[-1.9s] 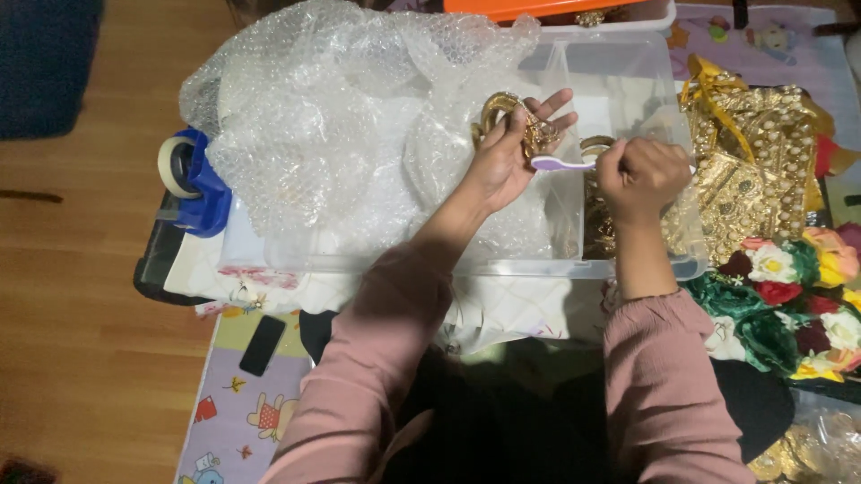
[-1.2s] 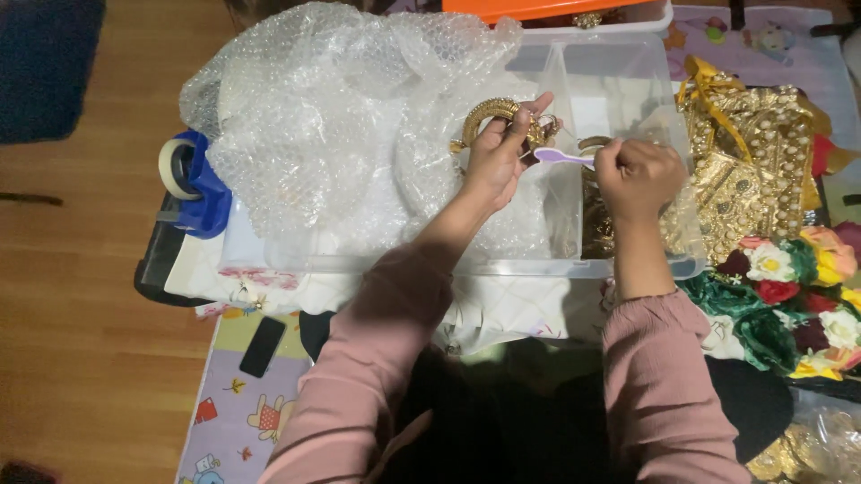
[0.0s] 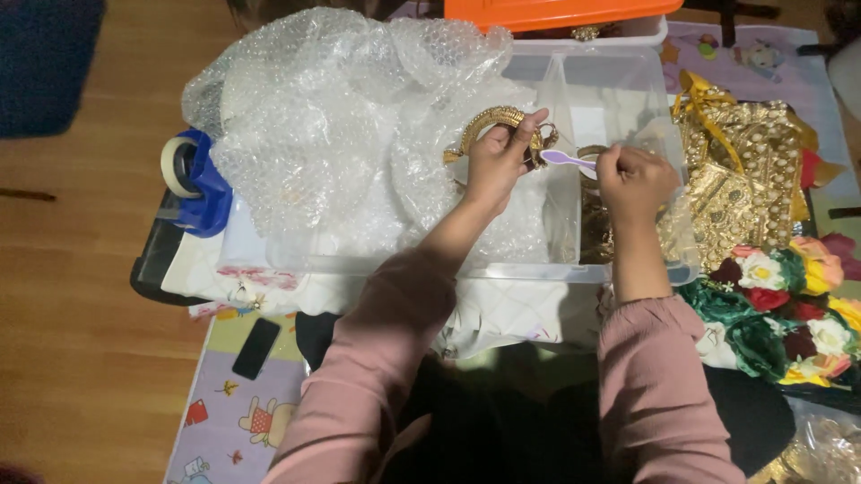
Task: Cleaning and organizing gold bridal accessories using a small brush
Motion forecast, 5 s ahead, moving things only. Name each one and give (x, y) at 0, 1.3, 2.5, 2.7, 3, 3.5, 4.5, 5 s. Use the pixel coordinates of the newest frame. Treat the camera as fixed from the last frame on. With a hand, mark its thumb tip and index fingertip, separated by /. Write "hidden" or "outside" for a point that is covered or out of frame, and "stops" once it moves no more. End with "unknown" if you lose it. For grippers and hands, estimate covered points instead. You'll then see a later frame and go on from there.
ornate gold bangle: (502, 134) (510, 137) (528, 138) (529, 141) (528, 138) (529, 148) stops
purple and white toothbrush: (593, 167) (592, 165) (589, 174) (598, 162) (588, 165) (613, 146) (608, 149) (582, 163)
left hand: (533, 121)/(537, 133) (543, 125)/(544, 133) (520, 113)/(538, 120) (517, 113)/(540, 117) (517, 115)/(542, 116) (522, 116)/(538, 134) stops
right hand: (613, 148)/(609, 175) (613, 145)/(613, 175) (606, 145)/(607, 182) (618, 139)/(611, 176) (608, 139)/(605, 177) (624, 124)/(618, 164) (623, 128)/(620, 165) (604, 132)/(609, 169)

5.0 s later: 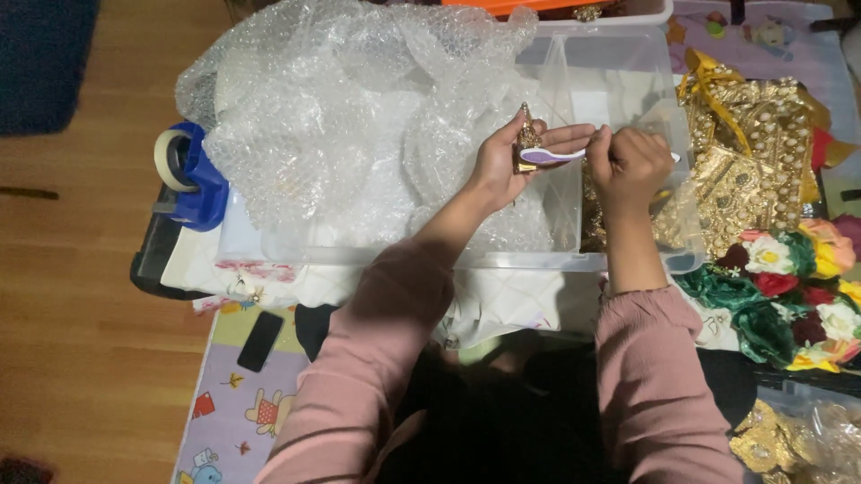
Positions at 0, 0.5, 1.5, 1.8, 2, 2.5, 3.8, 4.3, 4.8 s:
purple and white toothbrush: (583, 155) (585, 156) (600, 151) (592, 158) (595, 151) (597, 155) (591, 165) (583, 168) (580, 177)
left hand: (521, 105)/(533, 128) (521, 108)/(534, 131) (527, 109)/(541, 134) (532, 106)/(547, 136) (527, 108)/(541, 135) (523, 116)/(540, 144) (512, 123)/(549, 169) (508, 119)/(546, 167) (508, 118)/(555, 157)
right hand: (605, 123)/(610, 160) (616, 122)/(615, 162) (620, 126)/(613, 164) (611, 129)/(613, 170) (623, 127)/(621, 167) (619, 130)/(610, 165) (597, 142)/(601, 176) (597, 142)/(606, 181) (593, 144)/(603, 186)

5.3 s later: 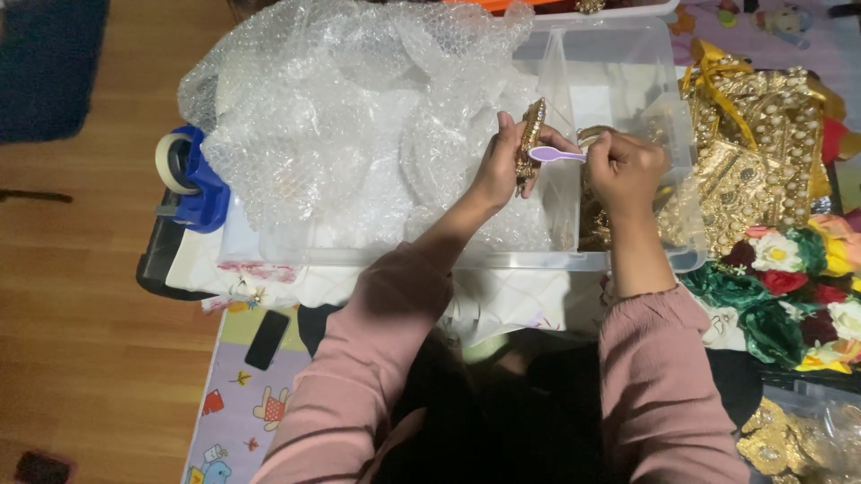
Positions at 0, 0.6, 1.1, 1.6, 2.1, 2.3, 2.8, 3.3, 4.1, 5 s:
purple and white toothbrush: (584, 157) (588, 157) (575, 175) (582, 157) (576, 167) (590, 154) (582, 156) (583, 153) (577, 159) (572, 174)
left hand: (504, 112)/(563, 145) (500, 107)/(561, 134) (500, 109)/(563, 134) (502, 110)/(565, 135) (496, 105)/(570, 126) (527, 115)/(564, 121) (536, 111)/(572, 117) (521, 105)/(562, 121) (522, 148)/(533, 142) (505, 140)/(536, 127)
right hand: (605, 134)/(610, 175) (601, 134)/(603, 177) (589, 137)/(592, 178) (601, 132)/(602, 175) (591, 136)/(598, 178) (608, 132)/(604, 176) (597, 133)/(597, 178) (594, 133)/(600, 178) (587, 133)/(594, 175) (576, 148)/(601, 186)

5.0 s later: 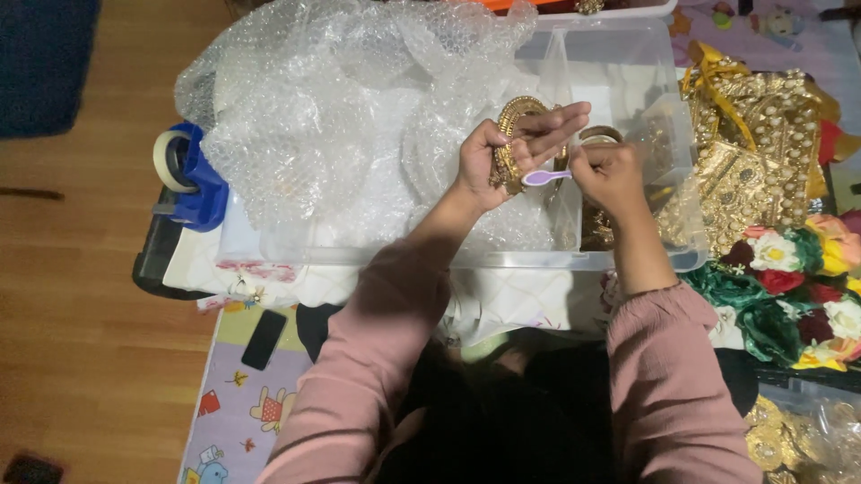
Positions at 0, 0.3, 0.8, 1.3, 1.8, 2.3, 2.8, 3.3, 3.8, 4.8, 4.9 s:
left hand: (505, 139)/(537, 127) (504, 137)/(553, 119) (515, 146)/(519, 145) (516, 144)/(515, 148) (527, 144)/(562, 137) (518, 146)/(553, 143) (528, 140)/(569, 115) (529, 139)/(573, 111) (520, 134)/(567, 98) (529, 142)/(565, 121) (527, 137)/(552, 135)
right hand: (576, 147)/(600, 186) (572, 151)/(597, 188) (589, 144)/(595, 180) (582, 146)/(597, 182) (589, 137)/(602, 179) (597, 137)/(606, 179) (590, 147)/(606, 187) (589, 152)/(610, 191) (590, 154)/(603, 185) (583, 147)/(597, 186) (580, 151)/(597, 190)

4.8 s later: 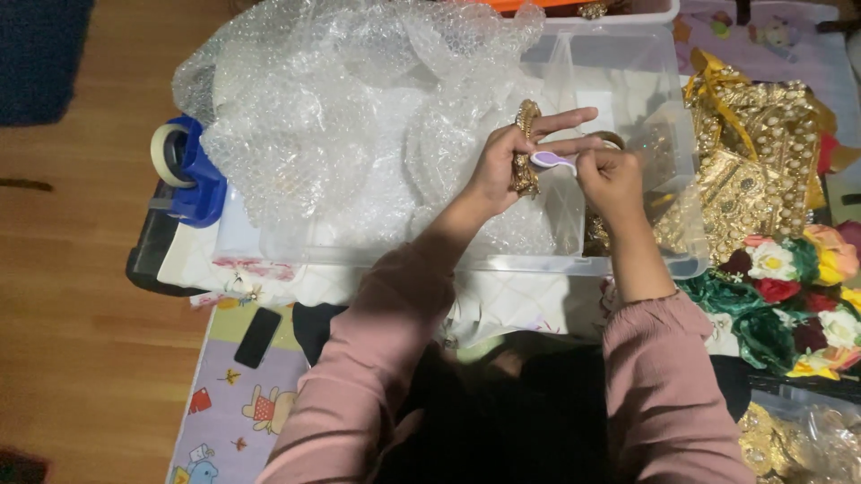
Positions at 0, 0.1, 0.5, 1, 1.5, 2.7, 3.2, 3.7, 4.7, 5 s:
ornate gold bangle: (526, 148) (524, 148) (525, 147) (528, 149) (523, 146) (506, 138) (503, 138) (514, 141) stops
purple and white toothbrush: (577, 165) (575, 171) (574, 167) (579, 166) (577, 163) (586, 175) (580, 168) (572, 191) (586, 168) (581, 172)
left hand: (535, 144)/(571, 124) (532, 139)/(558, 138) (525, 139)/(582, 106) (542, 136)/(574, 122) (537, 128)/(576, 111) (548, 120)/(557, 134) (543, 117)/(554, 129) (542, 112)/(559, 129) (507, 99)/(539, 110) (507, 99)/(543, 111)
right hand: (585, 151)/(599, 190) (582, 155)/(598, 193) (583, 157)/(596, 196) (590, 150)/(600, 194) (582, 155)/(594, 192) (617, 142)/(616, 180) (602, 145)/(602, 174) (586, 164)/(598, 192) (607, 149)/(597, 159) (596, 153)/(597, 169)

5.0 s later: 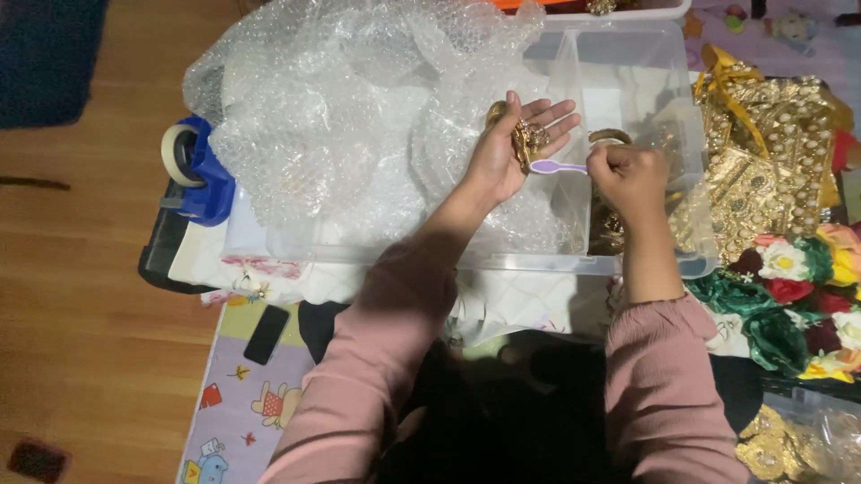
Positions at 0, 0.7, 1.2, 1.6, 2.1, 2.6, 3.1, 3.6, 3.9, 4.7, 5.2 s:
ornate gold bangle: (521, 136) (526, 141) (527, 136) (539, 152) (538, 146) (536, 143) (533, 152) (536, 153) stops
purple and white toothbrush: (585, 168) (574, 184) (592, 156) (598, 152) (597, 140) (587, 164) (592, 146) (588, 161) (596, 160) (582, 158) (607, 144)
left hand: (509, 94)/(545, 106) (523, 97)/(566, 110) (526, 104)/(573, 115) (539, 111)/(564, 158) (540, 103)/(584, 141) (540, 105)/(569, 143) (534, 120)/(556, 173) (530, 121)/(536, 175) (534, 128)/(535, 179) (535, 123)/(530, 184) (535, 122)/(540, 182)
right hand: (601, 148)/(601, 165) (586, 150)/(602, 188) (607, 136)/(611, 178) (609, 128)/(600, 166) (614, 121)/(608, 165) (603, 131)/(602, 173) (606, 128)/(603, 172) (604, 130)/(603, 174) (612, 126)/(606, 170) (607, 124)/(601, 164) (622, 122)/(607, 163)

